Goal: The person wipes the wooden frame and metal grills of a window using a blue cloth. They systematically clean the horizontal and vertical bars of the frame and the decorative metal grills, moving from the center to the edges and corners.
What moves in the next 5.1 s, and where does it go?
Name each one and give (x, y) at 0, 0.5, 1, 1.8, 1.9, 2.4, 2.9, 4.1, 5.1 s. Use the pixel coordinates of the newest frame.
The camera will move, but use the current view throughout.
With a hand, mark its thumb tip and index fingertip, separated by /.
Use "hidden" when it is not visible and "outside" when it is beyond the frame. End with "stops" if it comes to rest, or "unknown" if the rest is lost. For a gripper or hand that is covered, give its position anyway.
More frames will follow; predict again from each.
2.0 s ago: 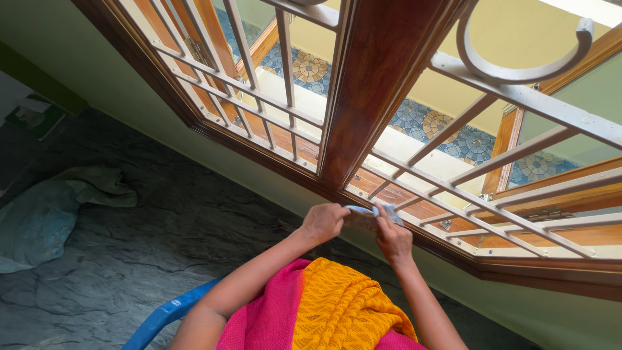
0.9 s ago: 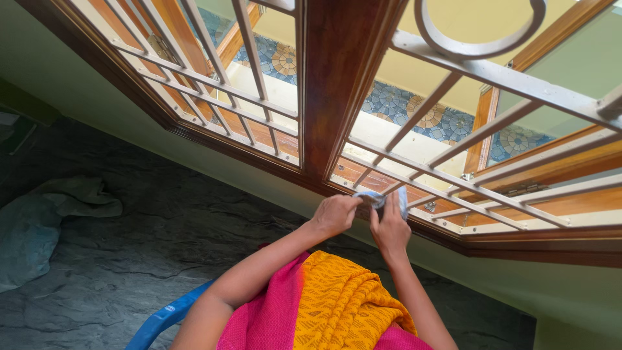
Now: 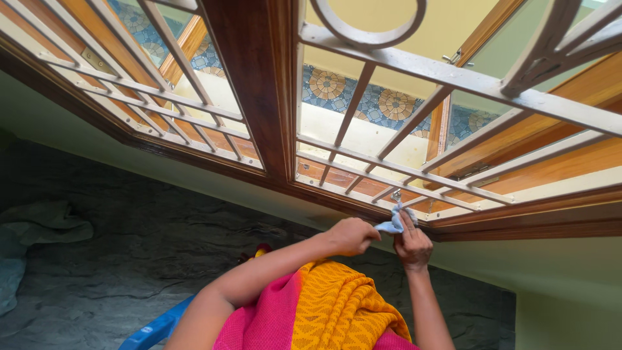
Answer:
blue patterned cloth: (396, 222) (412, 201) (397, 205) (367, 176) (371, 175) (344, 196) (336, 182) (302, 180) (290, 195)
left hand: (367, 240)/(377, 238) (401, 208)/(388, 200) (385, 212)/(382, 197) (360, 188)/(360, 182) (365, 187)/(366, 183) (337, 202)/(331, 196) (330, 193)/(328, 192) (299, 196)/(299, 187) (275, 197)/(267, 190)
right hand: (401, 227)/(406, 211) (432, 203)/(437, 196) (405, 220)/(416, 214) (375, 190)/(380, 177) (373, 183)/(376, 175) (357, 206)/(360, 196) (342, 196)/(343, 182) (313, 187)/(315, 170) (304, 208)/(300, 195)

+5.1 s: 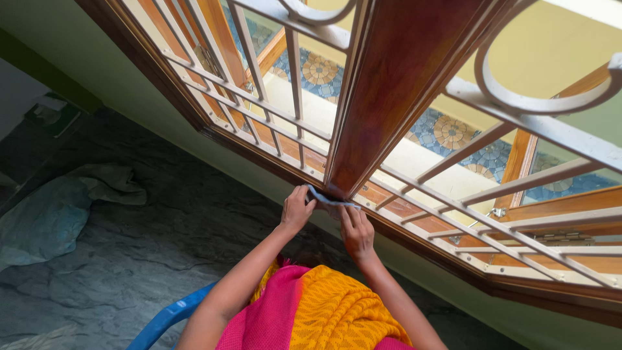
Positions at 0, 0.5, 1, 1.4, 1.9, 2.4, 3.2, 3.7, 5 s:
blue patterned cloth: (330, 202) (343, 211) (433, 247) (481, 266) (621, 274) outside (437, 28) (352, 139) (460, 246)
left hand: (314, 201)/(308, 193) (337, 207)/(338, 200) (417, 246)/(430, 237) (473, 274)/(485, 264) (578, 279)/(601, 267) outside (385, 109)/(360, 38) (377, 194)/(348, 149) (404, 245)/(431, 242)
right hand: (343, 218)/(342, 205) (364, 225)/(358, 213) (442, 269)/(450, 254) (445, 270)/(473, 264) (553, 278)/outside outside (373, 76)/(399, 12) (343, 158)/(346, 131) (448, 257)/(436, 240)

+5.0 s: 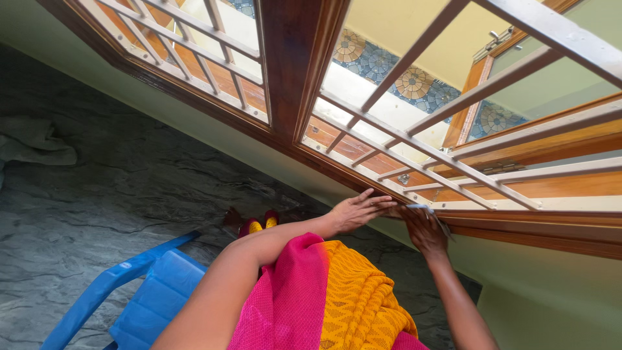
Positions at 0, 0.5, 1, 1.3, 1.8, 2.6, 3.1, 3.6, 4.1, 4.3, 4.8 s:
blue patterned cloth: (420, 210) (381, 189) (318, 150) (342, 108) outside (366, 85) (320, 129) (300, 129) (268, 100) (300, 105) (330, 114)
left hand: (369, 212)/(394, 208) (329, 208)/(342, 184) (296, 188)/(290, 159) (336, 164)/(327, 126) (402, 45)/(407, 12) (343, 116)/(353, 93) (299, 148)/(313, 133) (288, 145)/(289, 123) (282, 121)/(274, 106) (306, 130)/(306, 106) (314, 125)/(330, 110)
right hand: (409, 221)/(399, 206) (373, 199)/(360, 185) (307, 164)/(300, 145) (334, 123)/(333, 97) outside (358, 108)/(373, 74) (325, 153)/(316, 138) (321, 151)/(315, 131) (296, 127)/(282, 106) (322, 140)/(316, 122) (330, 148)/(328, 127)

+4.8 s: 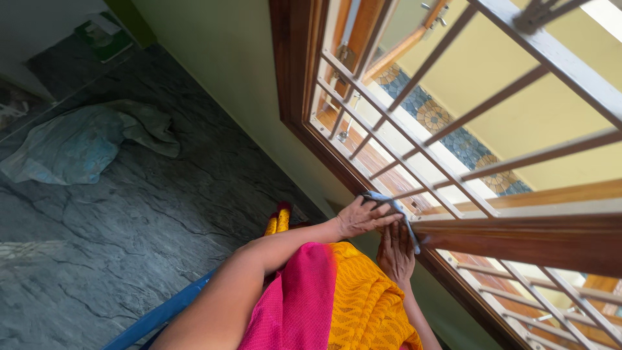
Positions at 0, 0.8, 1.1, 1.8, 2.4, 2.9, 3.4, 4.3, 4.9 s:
blue patterned cloth: (397, 212) (327, 142) (331, 125) outside (305, 86) (295, 128) (314, 52) (466, 80) (426, 154)
left hand: (378, 218)/(400, 215) (318, 166)/(311, 140) (315, 134)/(312, 122) outside (295, 100)/(295, 73) (282, 144)/(284, 126) (301, 75)/(301, 44) (420, 110)/(453, 82) (393, 178)/(420, 161)
right hand: (384, 240)/(389, 221) (329, 167)/(324, 147) (329, 150)/(328, 133) outside (294, 96)/(303, 75) (290, 147)/(295, 132) (300, 72)/(308, 61) (445, 143)/(457, 127) (397, 179)/(435, 175)

